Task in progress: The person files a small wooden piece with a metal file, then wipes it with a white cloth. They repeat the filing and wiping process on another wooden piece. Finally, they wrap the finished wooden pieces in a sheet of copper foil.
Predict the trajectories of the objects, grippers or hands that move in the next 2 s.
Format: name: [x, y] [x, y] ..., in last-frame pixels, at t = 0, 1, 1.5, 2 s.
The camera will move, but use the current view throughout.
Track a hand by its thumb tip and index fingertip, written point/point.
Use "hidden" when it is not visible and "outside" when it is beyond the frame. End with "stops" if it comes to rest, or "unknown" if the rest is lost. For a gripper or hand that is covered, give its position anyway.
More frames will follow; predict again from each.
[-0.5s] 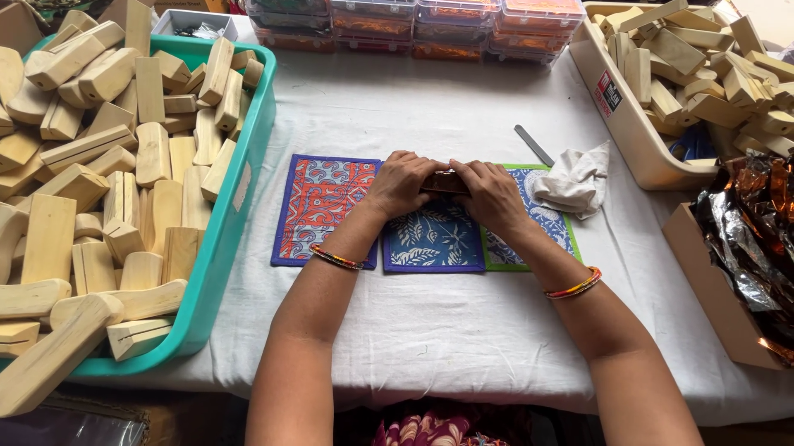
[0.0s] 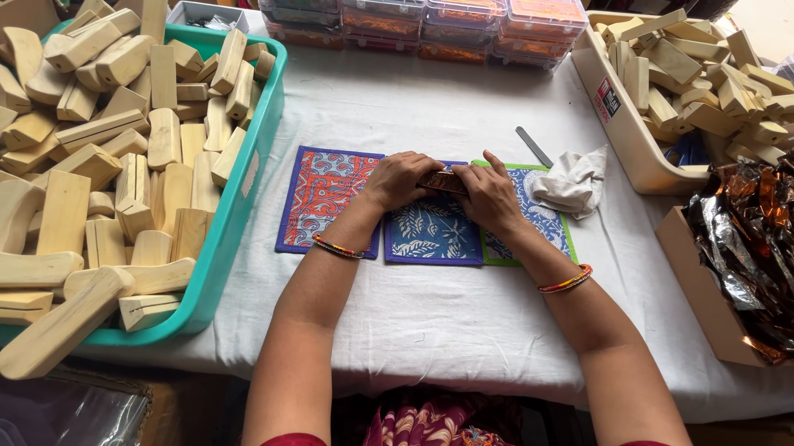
copper foil-wrapped wooden piece: [443, 182] [453, 183] [456, 183] [459, 178]
right hand: [462, 191]/[456, 166] [477, 197]/[476, 174] [479, 199]/[477, 173] [482, 195]/[482, 171]

